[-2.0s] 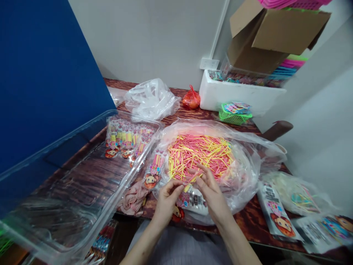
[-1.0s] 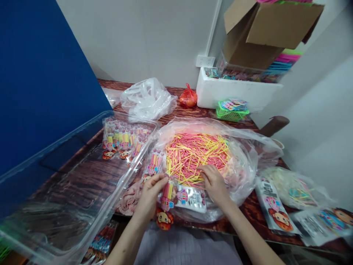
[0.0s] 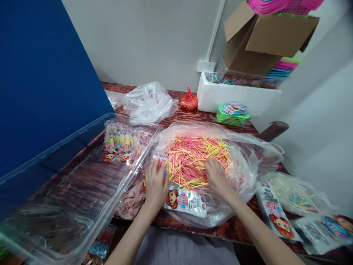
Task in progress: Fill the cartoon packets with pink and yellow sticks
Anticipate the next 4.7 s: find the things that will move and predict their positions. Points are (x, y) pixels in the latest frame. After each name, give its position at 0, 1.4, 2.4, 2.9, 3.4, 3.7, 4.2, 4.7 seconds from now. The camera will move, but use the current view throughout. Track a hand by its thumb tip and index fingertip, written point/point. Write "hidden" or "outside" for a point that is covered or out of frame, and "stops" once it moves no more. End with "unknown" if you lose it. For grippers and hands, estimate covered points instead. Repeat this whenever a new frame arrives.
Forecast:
cartoon girl packet: (161, 166) (161, 175) stops
cartoon girl packet: (185, 201) (185, 201) (185, 201) (194, 204) (189, 204) (190, 206) (182, 206) (182, 205)
bunch of pink and yellow sticks: hidden (197, 182) (221, 189) (206, 167) (216, 167) (205, 191) (200, 197) (201, 196)
left hand: (167, 174)/(168, 165) (191, 175)/(197, 173) (191, 192)/(189, 196) (191, 191)/(192, 191) (179, 182)/(182, 184) (185, 193)/(191, 195) (173, 190)/(176, 193) (174, 187)/(176, 189)
right hand: (208, 170)/(202, 169) (192, 187)/(192, 193) (216, 188)/(211, 188) (210, 173)/(204, 172) (210, 165)/(213, 171) (198, 191)/(195, 191) (195, 196)/(190, 198) (195, 195)/(189, 194)

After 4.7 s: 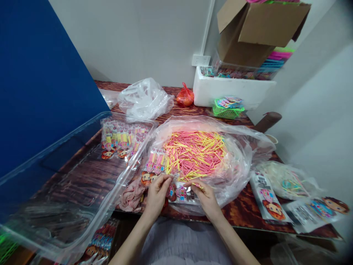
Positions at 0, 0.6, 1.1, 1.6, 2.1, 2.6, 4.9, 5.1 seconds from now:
cartoon girl packet: (176, 193) (176, 192) (172, 199) (174, 198) (176, 194) (175, 195) (156, 170) (156, 172)
bunch of pink and yellow sticks: (197, 185) (196, 186) (197, 163) (193, 171) (184, 180) (183, 184) (157, 164) (158, 166)
left hand: (171, 178)/(173, 180) (170, 181)/(172, 183) (178, 183)/(181, 185) (180, 184)/(183, 185) (178, 181)/(181, 181) (180, 184)/(182, 184) (155, 155)/(154, 158) (156, 155)/(154, 161)
right hand: (191, 185)/(185, 185) (190, 186)/(185, 188) (202, 158)/(197, 158) (189, 168)/(182, 171) (198, 160)/(188, 161) (185, 168)/(183, 159) unknown

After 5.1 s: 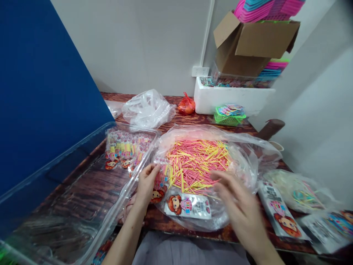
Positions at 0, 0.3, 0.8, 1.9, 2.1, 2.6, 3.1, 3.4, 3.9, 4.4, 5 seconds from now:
cartoon girl packet: (161, 184) (162, 179) (158, 177) stops
bunch of pink and yellow sticks: (162, 177) (163, 170) (159, 170) stops
bunch of pink and yellow sticks: hidden hidden hidden hidden hidden hidden hidden hidden (194, 205) (197, 197) (199, 200)
left hand: (159, 166)/(158, 172) (159, 160)/(158, 163) (158, 171)/(154, 162) (156, 181)/(157, 173) (156, 181)/(157, 174) (156, 182)/(157, 176) (161, 183)/(164, 178) (166, 184)/(169, 179) (189, 184)/(192, 174) (189, 199)/(191, 186) (193, 206)/(196, 191)
right hand: (208, 185)/(204, 182) (189, 181)/(193, 186) (191, 182)/(190, 181) (190, 178)/(191, 176) (192, 176)/(190, 177) (193, 173)/(190, 173) (200, 163)/(201, 168) (203, 162)/(205, 166) (184, 194)/(186, 199) (195, 200)/(191, 193) (194, 199)/(189, 198)

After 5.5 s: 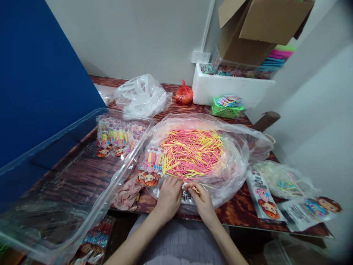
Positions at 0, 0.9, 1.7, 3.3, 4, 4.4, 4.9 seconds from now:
cartoon girl packet: (186, 196) (185, 194) (177, 189) (171, 188) (172, 188) (171, 188) (162, 188)
bunch of pink and yellow sticks: (194, 189) (200, 188) (204, 181) hidden (195, 180) (192, 181) (193, 182)
left hand: (183, 186)/(186, 185) (183, 180)/(183, 184) (174, 171)/(176, 170) (168, 174)/(170, 176) (164, 177)/(167, 179) (163, 176)/(167, 177) (159, 175)/(161, 173)
right hand: (189, 187)/(186, 189) (195, 185)/(187, 184) (203, 176)/(201, 174) unknown

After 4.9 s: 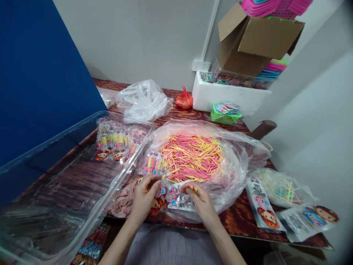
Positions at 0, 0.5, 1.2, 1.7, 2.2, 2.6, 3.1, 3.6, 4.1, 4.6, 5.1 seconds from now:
cartoon girl packet: (161, 194) (156, 195) (152, 196) (159, 201) (166, 207) (164, 211) (164, 208) (163, 203) (153, 172) (155, 166) (151, 171)
bunch of pink and yellow sticks: (193, 189) (209, 174) (184, 163) (193, 171) (191, 166) (189, 167) (174, 192) (168, 193) (155, 162) stops
left hand: (159, 181)/(161, 179) (157, 182)/(160, 180) (155, 183)/(159, 183) (166, 188)/(170, 189) (174, 191)/(177, 192) (175, 195)/(177, 197) (172, 193)/(174, 189) (168, 190)/(168, 187) (152, 158)/(153, 157) (153, 163)/(151, 154) (155, 173)/(155, 165)
right hand: (187, 187)/(182, 190) (202, 174)/(202, 178) (186, 167)/(181, 167) (189, 166)/(189, 170) (189, 162)/(186, 162) (188, 162)/(185, 163) (181, 176)/(177, 169) (170, 186)/(166, 186) (201, 174)/(197, 174) (206, 177)/(203, 175) (205, 175)/(202, 174)

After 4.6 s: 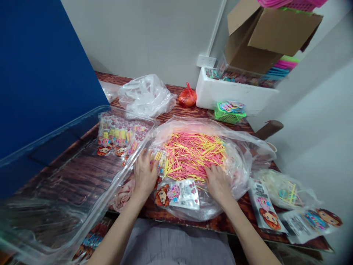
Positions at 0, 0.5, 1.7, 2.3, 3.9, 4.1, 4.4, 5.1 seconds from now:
cartoon girl packet: (178, 194) (178, 194) (178, 194) (178, 194) (177, 195) (169, 195) (173, 195) (174, 196)
bunch of pink and yellow sticks: hidden hidden (189, 201) (195, 189) (199, 187) stops
left hand: (156, 160)/(153, 151) (158, 171)/(158, 162) (186, 181)/(190, 174) (183, 190)/(185, 184) (176, 175)/(174, 182) (172, 175)/(169, 184) (173, 177)/(171, 181) (170, 180)/(173, 181)
right hand: (208, 176)/(205, 174) (207, 174)/(204, 173) (181, 192)/(181, 194) (191, 189)/(186, 191) (194, 186)/(189, 187) stops

